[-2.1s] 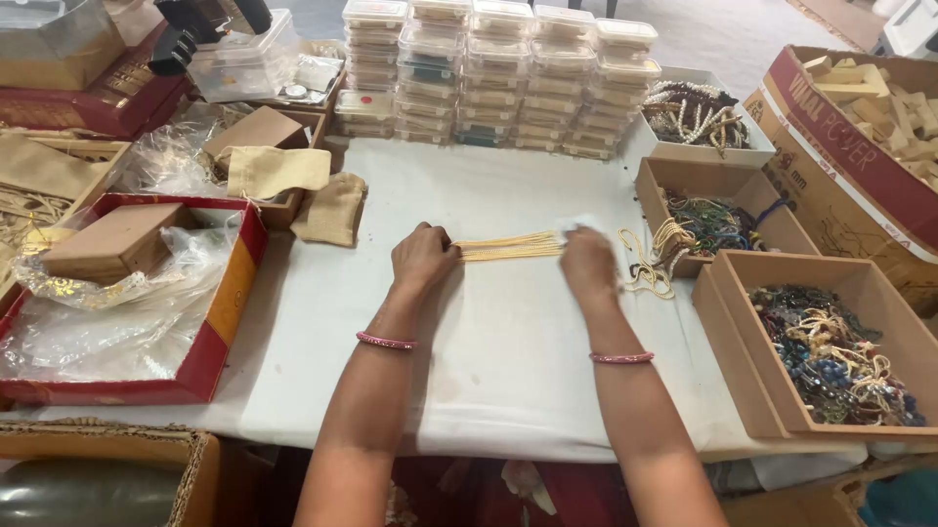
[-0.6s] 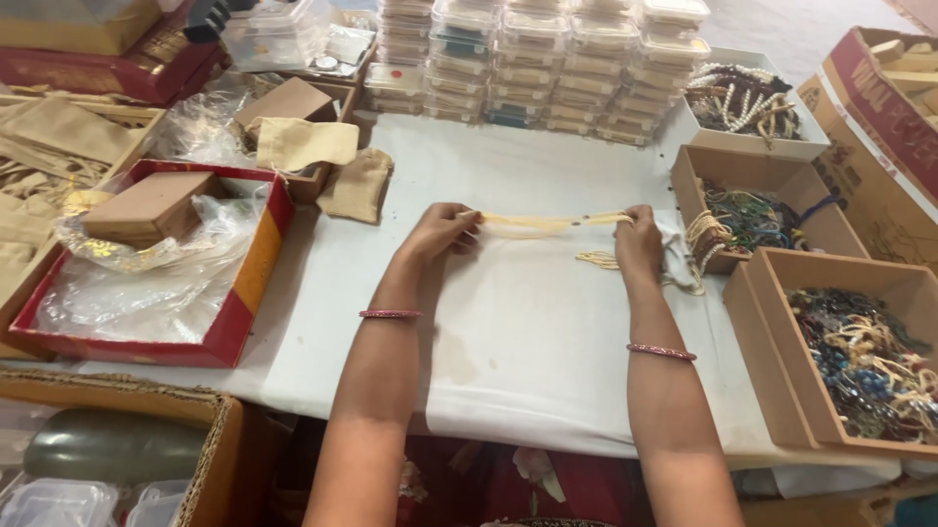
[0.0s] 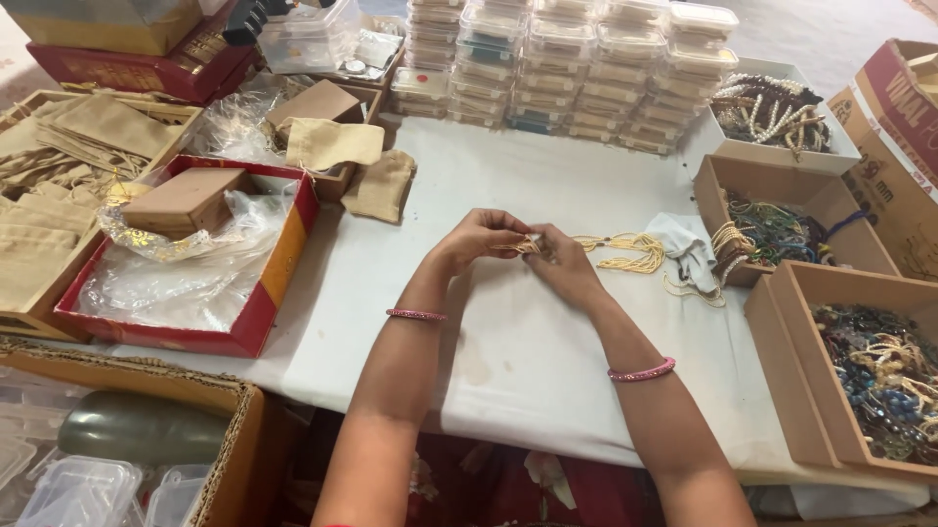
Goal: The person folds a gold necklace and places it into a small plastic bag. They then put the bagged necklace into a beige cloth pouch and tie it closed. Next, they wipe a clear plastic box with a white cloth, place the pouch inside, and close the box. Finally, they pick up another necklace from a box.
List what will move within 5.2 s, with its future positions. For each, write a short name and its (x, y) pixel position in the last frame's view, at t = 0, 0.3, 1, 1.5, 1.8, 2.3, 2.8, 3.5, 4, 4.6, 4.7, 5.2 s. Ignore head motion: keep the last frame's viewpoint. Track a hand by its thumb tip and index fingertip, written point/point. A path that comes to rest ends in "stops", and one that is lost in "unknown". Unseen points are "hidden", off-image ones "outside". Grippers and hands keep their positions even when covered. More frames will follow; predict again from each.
gold multi-strand necklace: (586, 244) (595, 245) (594, 246) (595, 246) (595, 245) (598, 244) (602, 246) (594, 246) (610, 252) (625, 255) (623, 254) (610, 254)
left hand: (521, 234)/(524, 231) (514, 233)/(515, 229) (521, 243)/(525, 224) (516, 243)/(523, 222) (517, 237)/(523, 219) (517, 222)/(518, 217) (529, 226)/(530, 225) (528, 226)/(533, 220) (500, 219)/(504, 214) (524, 219)/(522, 243) (511, 214)/(511, 237) (531, 229)/(522, 233)
right hand: (523, 257)/(528, 225) (542, 238)/(532, 232) (539, 233)/(529, 230) (535, 238)/(531, 237) (540, 240)/(537, 237) (530, 244)/(529, 229) (540, 230)/(539, 224) (533, 241)/(537, 214) (547, 235)/(548, 239) (554, 237)/(559, 230) (552, 250)/(559, 232) (538, 247)/(544, 244)

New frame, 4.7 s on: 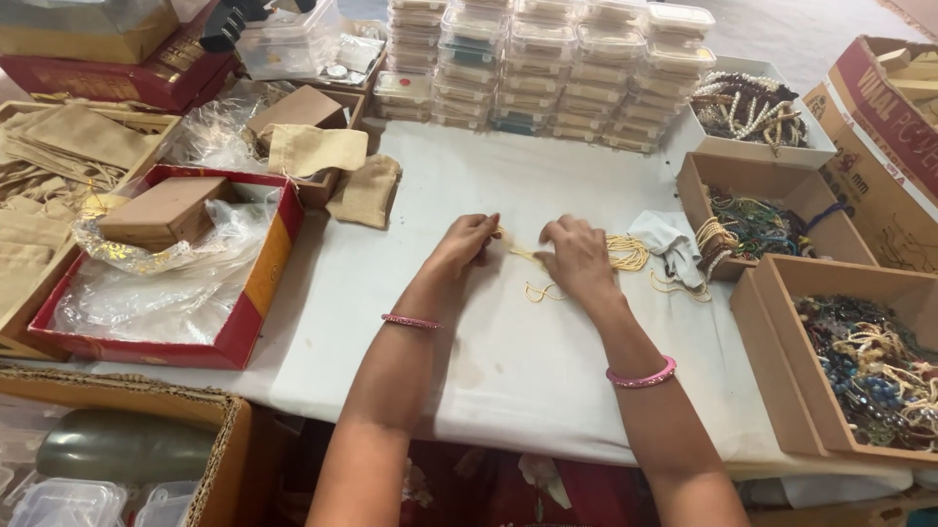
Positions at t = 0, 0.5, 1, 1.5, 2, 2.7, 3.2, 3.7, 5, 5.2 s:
gold multi-strand necklace: (610, 250) (597, 250) (596, 252) (588, 253) (606, 253) (612, 253) (596, 255) (568, 249) (529, 239) (541, 233)
left hand: (498, 214)/(500, 236) (518, 228)/(510, 232) (525, 232)/(530, 237) (520, 220)/(525, 215) (521, 210)/(540, 222) (541, 240)/(533, 249) (506, 194)/(513, 218) (527, 220)/(521, 243) (527, 222)/(532, 243) (532, 211)/(533, 241)
right hand: (540, 248)/(546, 230) (526, 245)/(532, 243) (528, 235)/(532, 230) (515, 247)/(518, 218) (534, 247)/(531, 251) (530, 262)/(535, 247) (528, 236)/(532, 241) (517, 246)/(532, 241) (537, 227)/(544, 235) (553, 215)/(545, 233)

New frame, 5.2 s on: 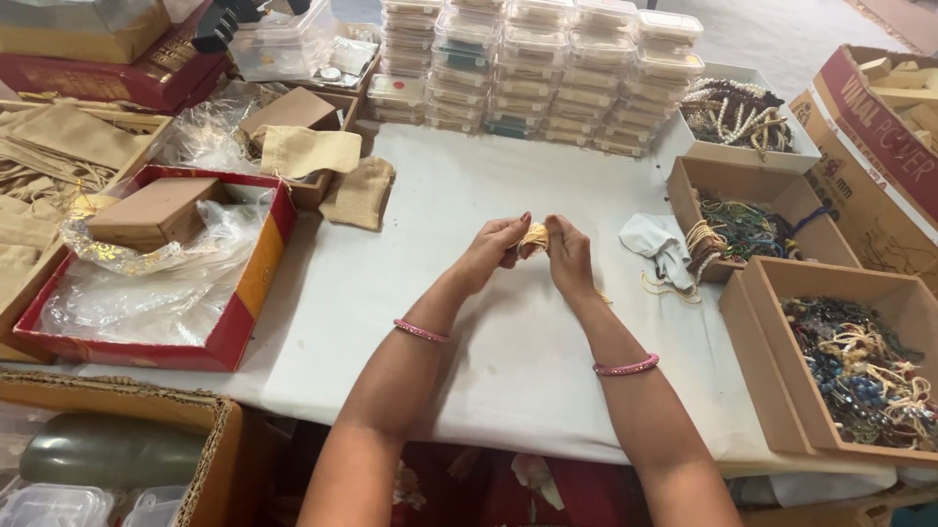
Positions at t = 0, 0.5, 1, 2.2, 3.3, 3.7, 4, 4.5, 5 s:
gold multi-strand necklace: (535, 236) (523, 223) (541, 251) (527, 238) (518, 221) (495, 229) (516, 241) stops
left hand: (526, 213)/(527, 243) (507, 198)/(517, 219) (539, 237)/(539, 261) (525, 218)/(525, 242) (504, 198)/(506, 228) (506, 204)/(504, 220) (517, 210)/(518, 248) (525, 258)/(526, 246) (519, 252)/(522, 245)
right hand: (546, 217)/(538, 235) (549, 220)/(549, 237) (574, 209)/(573, 231) (528, 247)/(522, 226) (537, 224)/(538, 234) (492, 262)/(511, 264) (509, 241)/(517, 235) (526, 231)/(528, 228) (525, 233)/(526, 227)

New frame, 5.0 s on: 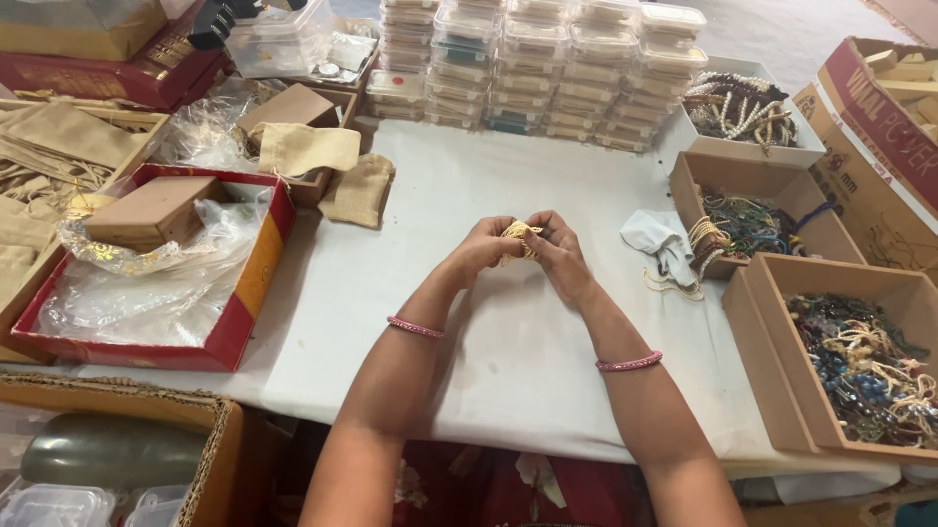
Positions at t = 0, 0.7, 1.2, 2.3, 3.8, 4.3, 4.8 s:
gold multi-strand necklace: (520, 234) (524, 238) (520, 238) (530, 237) (516, 241) (528, 248) (531, 252)
left hand: (521, 249)/(523, 242) (526, 238)/(522, 232) (522, 228)/(524, 236) (526, 233)/(520, 225) (517, 232)/(525, 239) (517, 238)/(512, 225) (523, 242)/(522, 236)

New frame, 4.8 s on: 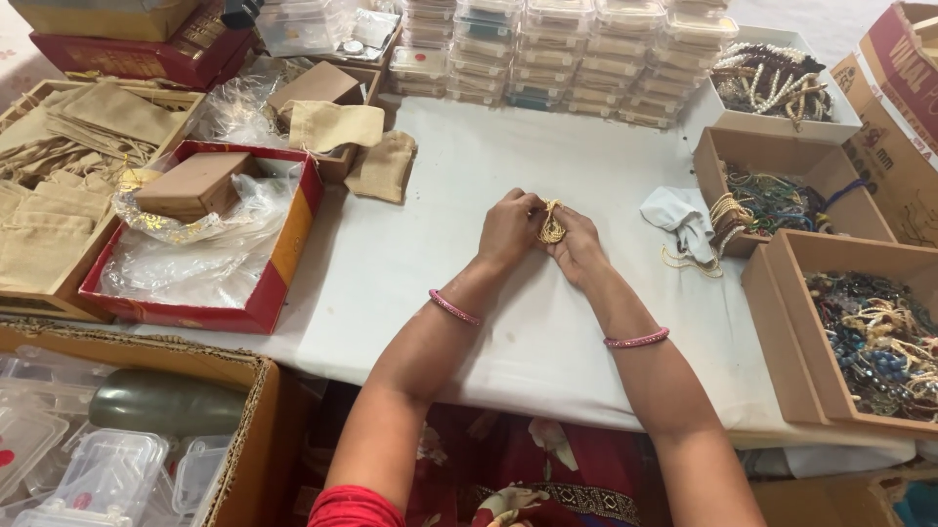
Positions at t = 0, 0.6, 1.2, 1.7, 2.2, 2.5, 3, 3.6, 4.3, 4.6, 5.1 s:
left hand: (543, 213)/(542, 207) (552, 212)/(549, 208) (538, 210)/(534, 197) (381, 171)/(361, 153) (161, 186)/(161, 172) (139, 240)/(133, 222) (133, 271)/(116, 248) (116, 252)/(101, 257) (130, 275)/(131, 276) (151, 261)/(143, 262) (224, 218)/(212, 208)

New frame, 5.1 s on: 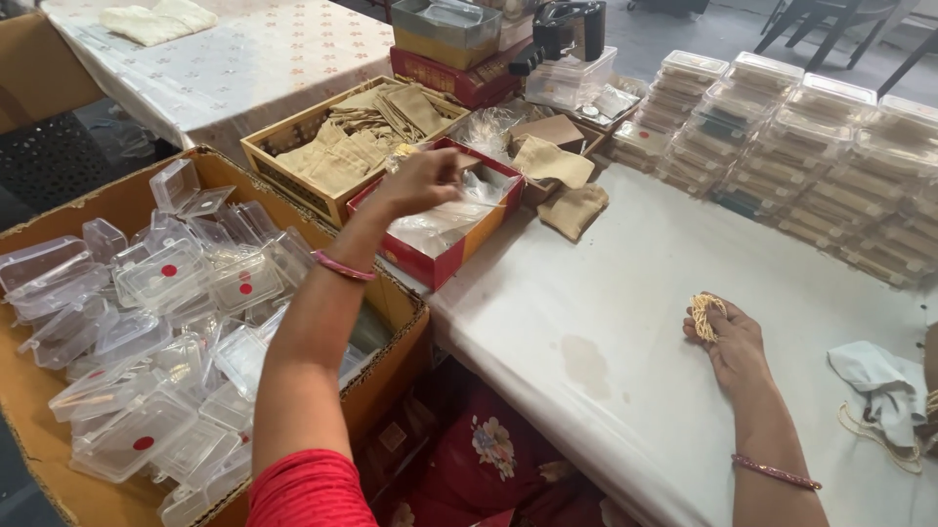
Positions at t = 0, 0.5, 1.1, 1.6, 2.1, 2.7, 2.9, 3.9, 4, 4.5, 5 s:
gold multi-strand necklace: (705, 315) (702, 317) (684, 312) (630, 308) (624, 313) (626, 313) (632, 313) (657, 307) (661, 307) (698, 307) (668, 302)
small clear plastic bag: (447, 190) (604, 247) (600, 286) (614, 307) (593, 327) (593, 327) (593, 327) (646, 248) (678, 241) (656, 307) (654, 295)
small clear plastic bag: hidden hidden (549, 273) (621, 376) (476, 229) (443, 217) (443, 227) hidden hidden hidden hidden
left hand: (459, 195)/(456, 185) (597, 250)/(604, 249) (604, 292)/(600, 294) (613, 373)/(617, 370) (482, 222)/(482, 215) (429, 234)/(428, 238) (438, 254)/(437, 261) (631, 239)/(635, 236) (663, 238)/(662, 234) (662, 304)/(659, 303) (642, 295)/(669, 272)
right hand: (711, 306)/(700, 299) (708, 307)/(696, 299) (689, 303)/(681, 290) (633, 303)/(626, 284) (629, 305)/(618, 292) (632, 307)/(622, 292) (634, 306)/(624, 291) (658, 299)/(650, 285) (666, 297)/(661, 283) (704, 300)/(704, 286) (683, 295)/(674, 282)

